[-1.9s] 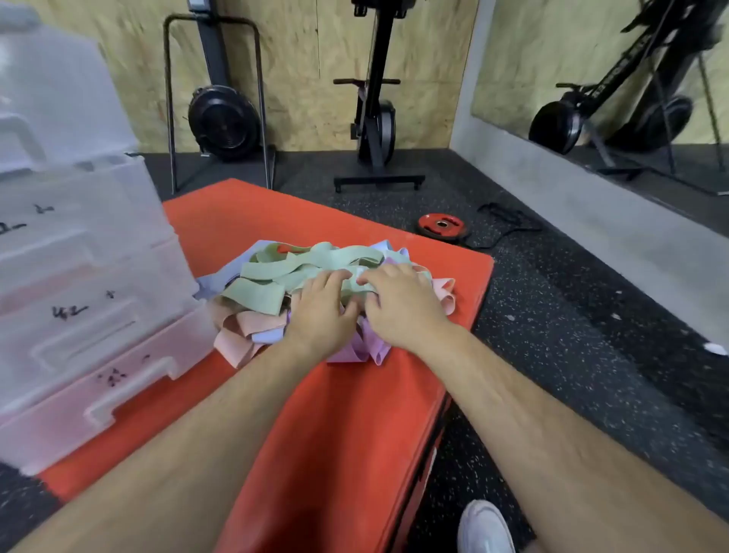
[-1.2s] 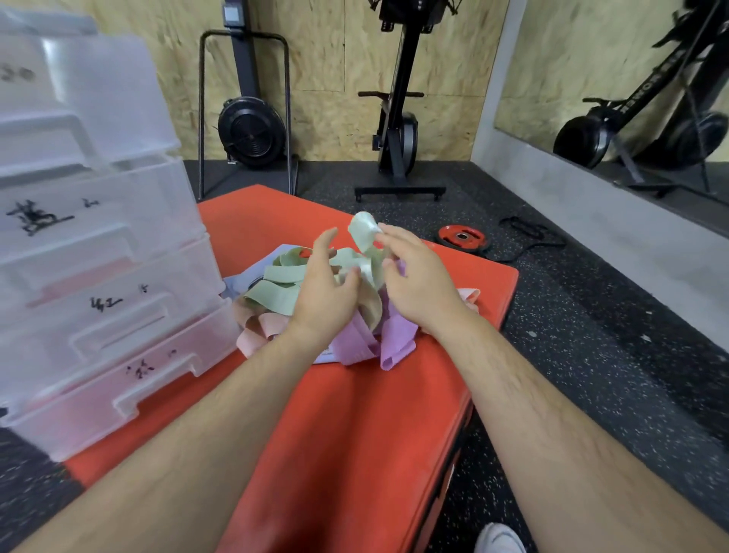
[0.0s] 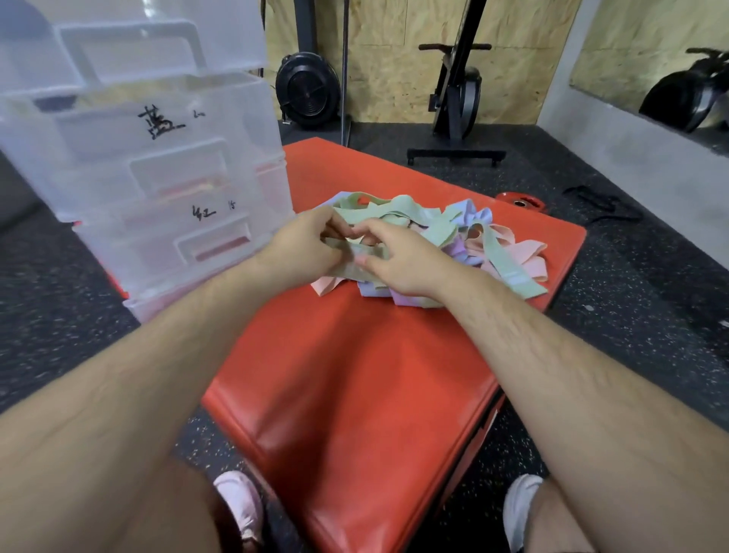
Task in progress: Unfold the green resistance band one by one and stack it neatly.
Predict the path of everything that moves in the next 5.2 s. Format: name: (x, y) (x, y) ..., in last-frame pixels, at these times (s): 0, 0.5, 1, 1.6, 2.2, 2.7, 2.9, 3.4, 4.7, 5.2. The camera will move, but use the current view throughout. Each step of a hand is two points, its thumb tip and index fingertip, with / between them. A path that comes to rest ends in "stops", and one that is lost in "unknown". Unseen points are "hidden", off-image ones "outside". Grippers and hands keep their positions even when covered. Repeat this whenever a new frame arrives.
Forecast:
green resistance band: (355, 260) (337, 255) (374, 329) (365, 358) (373, 353) stops
green resistance band: (434, 288) (434, 288) (434, 288) (434, 288) (425, 282) (408, 221) (408, 221) (414, 230) (407, 260) (394, 274)
left hand: (336, 247)/(349, 238) (279, 248)/(285, 238) (285, 321)/(292, 310) (285, 349)/(280, 342) (412, 289)/(413, 275) (405, 208)/(388, 199) (393, 167)/(377, 152) (418, 237)/(395, 186) (405, 208)/(398, 219) (380, 218)/(380, 229)
right hand: (358, 257)/(349, 241) (402, 262)/(409, 260) (467, 321)/(461, 307) (454, 354)/(455, 349) (440, 285)/(428, 276) (436, 202)/(424, 165) (433, 192)/(429, 142) (418, 173)/(417, 160) (418, 237)/(424, 232) (397, 246)/(393, 247)

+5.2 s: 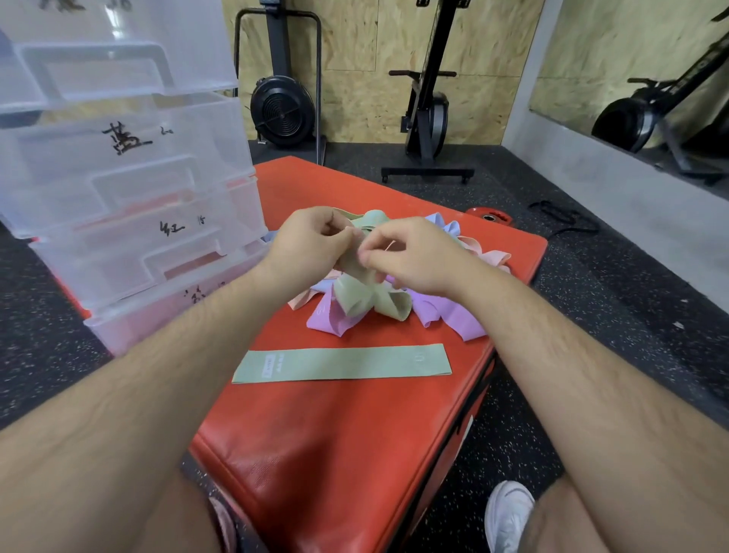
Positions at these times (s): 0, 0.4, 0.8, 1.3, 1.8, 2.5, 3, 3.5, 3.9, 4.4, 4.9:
green resistance band: (364, 283) (352, 298) (336, 271) (342, 261) (349, 288) (343, 360) (347, 362) (385, 359) stops
green resistance band: (474, 276) (474, 276) (474, 276) (474, 276) (474, 276) (474, 276) (474, 276) (474, 276) (474, 276) (472, 267) (464, 262)
left hand: (350, 230)/(350, 240) (335, 254)/(335, 248) (297, 228)/(293, 227) (261, 236)/(253, 239) (258, 282)/(254, 278) (256, 352)/(250, 343) (288, 381)/(295, 356) (348, 351)/(347, 322) (439, 302)/(443, 265) (457, 300)/(457, 278) (442, 288)/(439, 279)
right hand: (367, 256)/(362, 257) (339, 266)/(351, 272) (349, 287)/(364, 279) (410, 270)/(443, 277) (433, 278)/(431, 260) (434, 354)/(431, 344) (416, 373)/(404, 346) (394, 341)/(384, 310) (480, 274)/(462, 266) (491, 300)/(479, 296) (486, 275)/(483, 271)

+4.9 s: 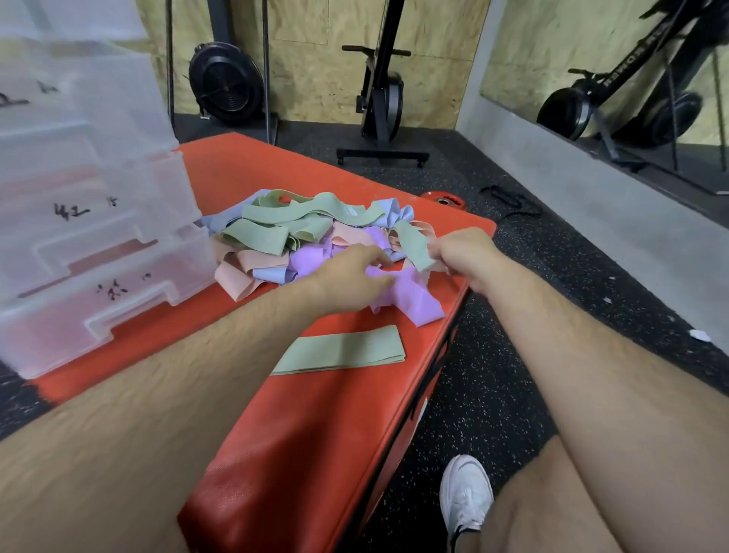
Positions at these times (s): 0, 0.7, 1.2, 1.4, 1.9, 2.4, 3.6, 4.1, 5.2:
green resistance band: (416, 246) (297, 266) (281, 294) (279, 306) (293, 308) (293, 348) (309, 350) (294, 354) (294, 354)
green resistance band: hidden hidden (267, 234) (267, 234) (267, 234) (267, 234) (267, 234) (267, 234) (288, 231)
left hand: (393, 274)/(390, 264) (275, 262)/(298, 252) (201, 276)/(232, 262) (184, 287)/(216, 273) (192, 306)/(207, 290) (193, 353)/(208, 340) (261, 366)/(265, 338) (287, 274)/(283, 257) (288, 217)/(276, 208)
right hand: (437, 259)/(434, 256) (312, 256)/(300, 241) (295, 296)/(308, 292) (322, 308)/(327, 299) (365, 298)/(356, 284) (365, 331)/(362, 324) (348, 350)/(343, 327) (309, 261)/(292, 249) (298, 223)/(291, 216)

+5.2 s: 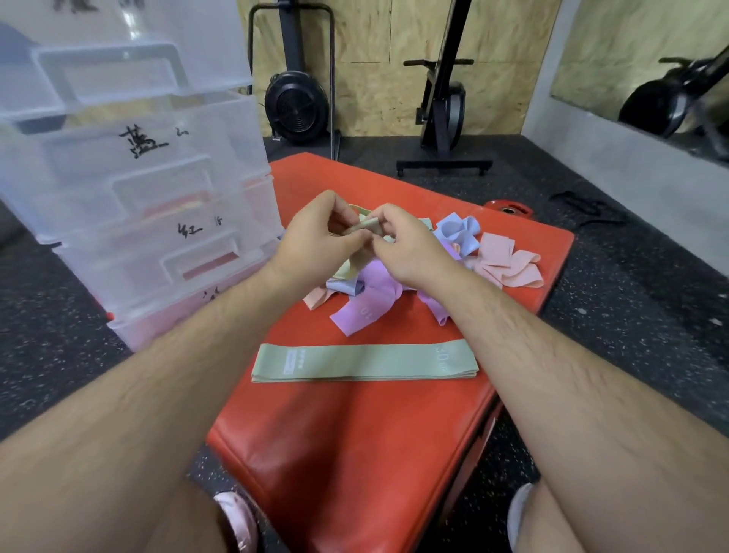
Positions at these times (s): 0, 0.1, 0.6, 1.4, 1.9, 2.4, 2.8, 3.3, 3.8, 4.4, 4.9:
green resistance band: (360, 245) (356, 250) (357, 245) (375, 251) (369, 267) (375, 307) (367, 355) (371, 360) (373, 361) (363, 361) (363, 361)
left hand: (364, 232)/(354, 224) (359, 231)/(350, 220) (355, 222)/(354, 218) (308, 222)/(316, 230) (296, 256)/(305, 239) (278, 309)/(285, 293) (265, 339)/(276, 325) (309, 394)/(314, 355) (317, 383)/(321, 353) (373, 278)/(360, 268) (369, 266)/(364, 273)
right hand: (372, 238)/(366, 232) (363, 241)/(361, 232) (360, 243)/(360, 249) (373, 268)/(389, 251) (400, 284)/(414, 271) (436, 313)/(455, 311) (453, 354)/(447, 343) (451, 391)/(433, 349) (435, 383)/(429, 350) (381, 271)/(381, 264) (377, 258)/(376, 262)

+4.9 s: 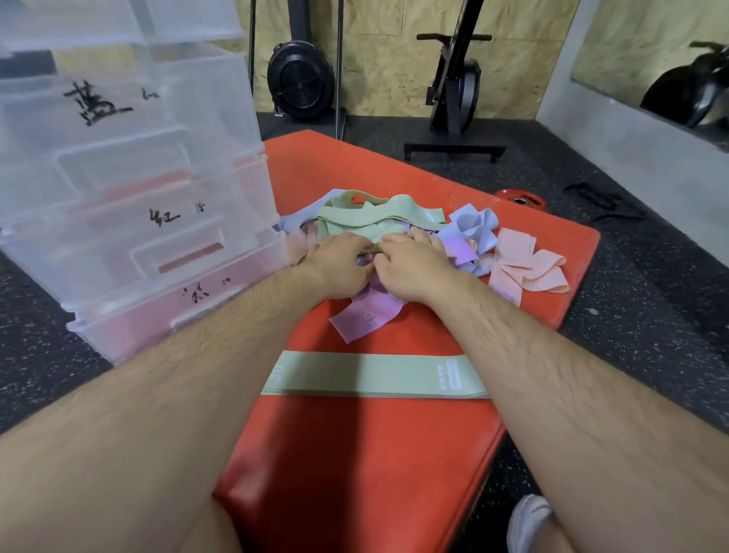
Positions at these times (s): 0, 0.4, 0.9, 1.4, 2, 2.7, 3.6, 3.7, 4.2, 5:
green resistance band: (382, 211) (382, 211) (382, 211) (382, 211) (377, 216) (424, 239) (401, 252) (399, 260) (374, 284) (367, 365)
left hand: (374, 263)/(368, 270) (364, 264)/(356, 243) (347, 243)/(346, 223) (349, 255)/(345, 240) (373, 234)/(366, 193) (379, 233)/(375, 226) (379, 248)/(374, 255) (366, 246)/(367, 250) (261, 269)/(255, 271) (274, 361)/(275, 341)
right hand: (384, 254)/(382, 258) (400, 251)/(397, 264) (366, 232)/(364, 237) (368, 236)/(377, 235) (409, 210)/(392, 189) (432, 232)/(425, 236) (415, 246)/(418, 256) (410, 269)/(409, 259) (487, 308)/(489, 306) (465, 376)/(455, 350)

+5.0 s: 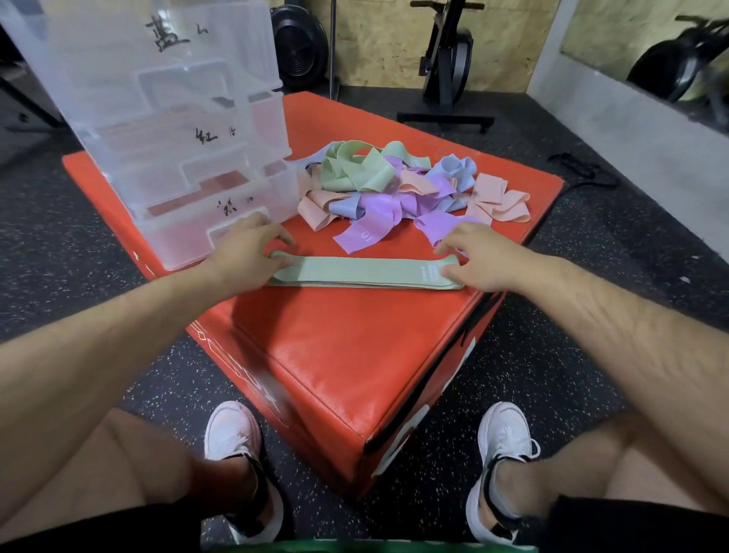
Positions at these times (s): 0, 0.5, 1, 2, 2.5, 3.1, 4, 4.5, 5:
green resistance band: (355, 170) (355, 170) (355, 170) (368, 151) (368, 151) (355, 185) (350, 160) (352, 158) (368, 196)
left hand: (290, 263)/(290, 250) (314, 287)/(325, 264) (358, 214)/(350, 198) (358, 168)/(366, 163) (358, 117)/(361, 94) (344, 153)/(347, 129) (355, 124)/(348, 122) (297, 115)/(295, 113) (284, 176)/(272, 170)
right hand: (441, 274)/(435, 258) (430, 292)/(418, 263) (371, 210)/(368, 205) (383, 164)/(375, 157) (393, 120)/(390, 103) (357, 158)/(365, 143) (354, 143)/(352, 147) (403, 186)/(413, 181) (450, 198)/(451, 198)

